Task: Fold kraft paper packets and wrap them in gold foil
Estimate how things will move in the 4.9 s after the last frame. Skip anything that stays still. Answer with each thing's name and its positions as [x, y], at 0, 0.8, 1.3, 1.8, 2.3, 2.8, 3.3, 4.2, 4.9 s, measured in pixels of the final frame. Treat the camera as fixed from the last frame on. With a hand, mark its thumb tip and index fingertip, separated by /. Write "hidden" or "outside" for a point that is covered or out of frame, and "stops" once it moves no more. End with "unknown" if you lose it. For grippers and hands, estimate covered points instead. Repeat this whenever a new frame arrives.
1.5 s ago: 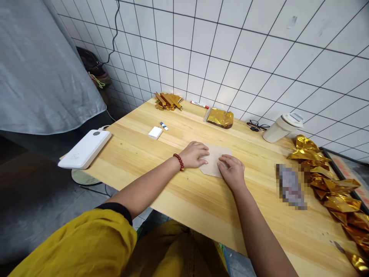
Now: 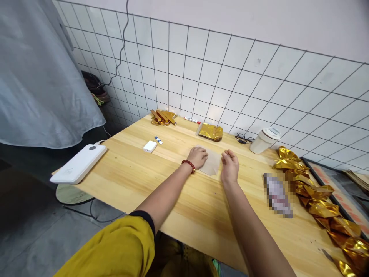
left hand: [207, 158]/[209, 158] [202, 154]/[202, 155] [234, 195]/[234, 190] [233, 178]/[228, 181] [229, 168]/[227, 173] [201, 222]/[197, 229] outside/[152, 261] [194, 144]/[192, 141] [206, 165]/[208, 156]
right hand: [223, 156]/[227, 152] [229, 154]/[224, 152] [230, 154]/[225, 152] [228, 154]/[224, 152] [228, 154]/[225, 152] [226, 155]/[224, 153] [225, 155]/[223, 152] [227, 155]/[223, 151] [214, 156]/[214, 154]

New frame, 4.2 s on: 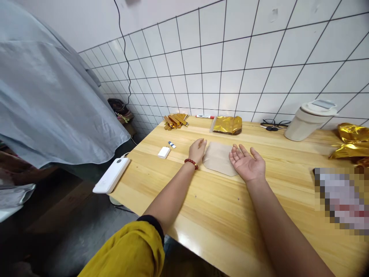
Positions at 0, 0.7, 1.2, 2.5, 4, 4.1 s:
kraft paper sheet with gold foil side: [220, 158] [223, 159] [225, 154] [222, 152] [220, 149] [224, 150]
left hand: [207, 142]/[206, 139] [223, 165]/[224, 154] [213, 157]/[219, 150] [206, 154]/[215, 152] [209, 144]/[202, 133] [209, 143]/[202, 133]
right hand: [250, 149]/[244, 145] [231, 153]/[231, 150] [240, 149]/[239, 145] [228, 157]/[228, 159] [228, 156]/[236, 146] [228, 155]/[234, 146]

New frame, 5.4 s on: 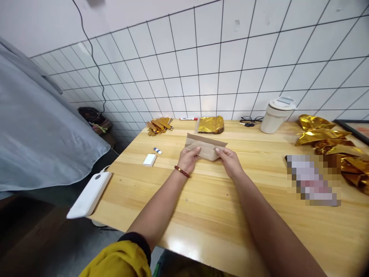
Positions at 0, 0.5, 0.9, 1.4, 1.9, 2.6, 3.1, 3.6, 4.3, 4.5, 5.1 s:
kraft paper sheet with gold foil side: [206, 147] [207, 146] [210, 146] [209, 145] [204, 144] [208, 151] [204, 151] [204, 151] [201, 151] stops
left hand: [201, 147]/[198, 143] [201, 145]/[201, 143] [198, 144]/[200, 143] [196, 143]/[197, 142] [207, 149]/[208, 144] [200, 146]/[201, 143] [191, 144]/[194, 140] [189, 144]/[194, 140] [192, 143]/[198, 139] [186, 142]/[196, 139] [193, 143]/[195, 138]
right hand: [217, 149]/[213, 148] [216, 150]/[215, 147] [224, 145]/[221, 149] [224, 144]/[222, 153] [216, 149]/[214, 149] [213, 153]/[213, 149] [208, 161]/[208, 151] [210, 156]/[210, 147] [211, 157]/[209, 154] [209, 160]/[207, 156] [211, 154]/[210, 152]

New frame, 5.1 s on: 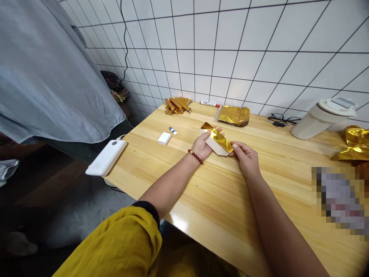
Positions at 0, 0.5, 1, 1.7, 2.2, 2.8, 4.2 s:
kraft paper sheet with gold foil side: [218, 141] [218, 142] [220, 138] [222, 138] [229, 138] [236, 135] [231, 147]
left hand: [213, 130]/[216, 124] [212, 128]/[217, 126] [211, 128]/[216, 125] [217, 133]/[218, 127] [217, 136]/[220, 130] [218, 135]/[221, 135] [203, 125]/[210, 126]
right hand: [233, 145]/[230, 143] [226, 147]/[227, 149] [233, 145]/[235, 142] [235, 143]/[234, 149] [249, 140]/[246, 143] [261, 139]/[258, 140] [251, 146]/[252, 144]

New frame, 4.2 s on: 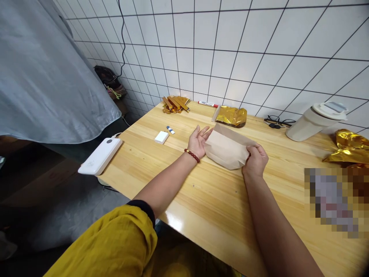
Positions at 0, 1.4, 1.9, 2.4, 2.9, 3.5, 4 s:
left hand: [201, 125]/[208, 126] [215, 134]/[212, 131] [216, 135]/[214, 131] [213, 136]/[209, 125] [220, 148]/[220, 131] [211, 139]/[212, 128] [212, 141]/[213, 131]
right hand: [248, 147]/[248, 145] [250, 144]/[257, 139] [222, 154]/[219, 153] [218, 155]/[217, 152] [223, 151]/[222, 150] [237, 146]/[235, 148] [232, 150]/[232, 149]

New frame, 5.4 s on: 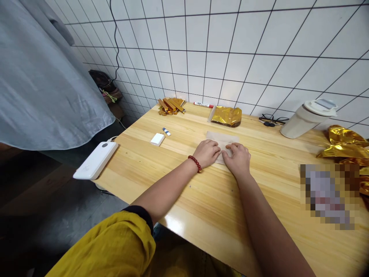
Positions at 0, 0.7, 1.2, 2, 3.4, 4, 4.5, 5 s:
left hand: [221, 153]/[222, 155] [217, 149]/[218, 149] [215, 149]/[215, 144] [215, 145]/[210, 134] [210, 132]/[210, 131] [215, 136]/[211, 136] [210, 132]/[207, 129] [209, 131]/[205, 129]
right hand: [223, 151]/[225, 148] [220, 152]/[218, 154] [224, 150]/[229, 145] [222, 151]/[223, 146] [233, 143]/[239, 138] [238, 142]/[238, 143] [234, 142]/[234, 143] [235, 142]/[235, 143]

